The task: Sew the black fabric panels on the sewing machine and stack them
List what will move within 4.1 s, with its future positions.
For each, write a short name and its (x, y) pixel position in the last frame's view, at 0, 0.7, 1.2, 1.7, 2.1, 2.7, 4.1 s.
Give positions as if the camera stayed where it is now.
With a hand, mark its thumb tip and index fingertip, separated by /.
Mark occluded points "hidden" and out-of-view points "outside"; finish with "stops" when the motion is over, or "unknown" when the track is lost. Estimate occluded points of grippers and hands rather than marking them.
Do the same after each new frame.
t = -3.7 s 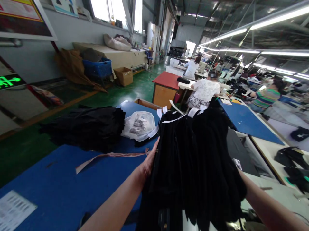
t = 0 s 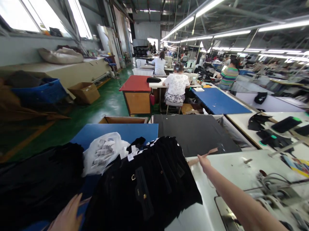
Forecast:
stack of black fabric panels with white labels: (145, 186) (145, 186) (145, 186) (156, 197) (160, 194) (168, 193) (168, 193)
pink fabric strip: hidden (195, 156) (173, 147) (178, 147) (180, 151) (141, 197) (142, 180)
left hand: (83, 209)/(82, 199) (81, 214)/(86, 212) (127, 191)/(124, 202) (134, 211)/(123, 203) (128, 199)/(123, 201) (132, 196)/(129, 190) (161, 169)/(157, 179)

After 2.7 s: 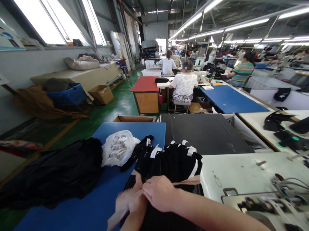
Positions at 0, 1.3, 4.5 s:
pink fabric strip: (150, 189) (161, 173) (171, 168)
left hand: (142, 185)/(140, 180) (167, 163)/(163, 171) unknown
right hand: (145, 191)/(148, 193) (153, 175)/(157, 178) (169, 162)/(173, 175)

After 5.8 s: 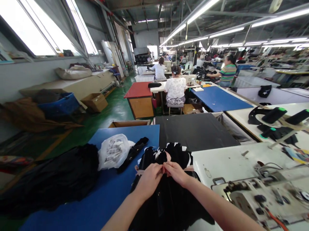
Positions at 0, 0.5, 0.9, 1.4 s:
pink fabric strip: (165, 167) (161, 177) (163, 177) (168, 175)
left hand: (161, 173)/(164, 170) (161, 179)/(162, 186) (162, 170)/(166, 165) (163, 170)/(168, 168)
right hand: (163, 162)/(164, 173) (162, 176)/(166, 177) (165, 173)/(166, 177) (166, 166)/(167, 172)

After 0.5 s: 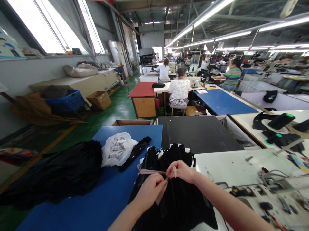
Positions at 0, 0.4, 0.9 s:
pink fabric strip: (164, 176) (166, 177) (171, 175)
left hand: (165, 179)/(165, 186) (165, 170)/(169, 165) (167, 169)/(171, 169)
right hand: (165, 175)/(169, 177) (169, 173)/(169, 177) (169, 166)/(170, 172)

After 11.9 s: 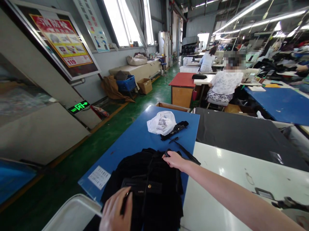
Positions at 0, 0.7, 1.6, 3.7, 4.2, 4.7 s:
pile of black fabric panels: (144, 189) (146, 187) (157, 170) (214, 154) (214, 154) (197, 155)
black fabric strip: (186, 152) (170, 143) (180, 157) (242, 217) stops
left hand: (134, 193)/(134, 185) (147, 179)/(148, 182) (163, 173)/(162, 168) unknown
right hand: (166, 160)/(163, 160) (159, 151)/(159, 153) (179, 164)/(182, 167) outside unknown

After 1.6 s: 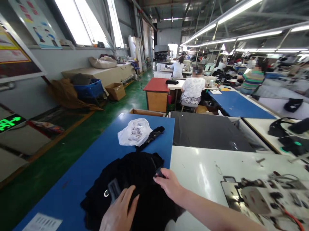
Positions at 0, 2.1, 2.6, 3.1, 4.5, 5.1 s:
pile of black fabric panels: (130, 192) (190, 157) (190, 157) (174, 162) (171, 171) (171, 172)
black fabric strip: (157, 169) (219, 210) stops
thread snips: hidden outside outside outside hidden (208, 192)
right hand: (154, 179)/(158, 182) outside unknown

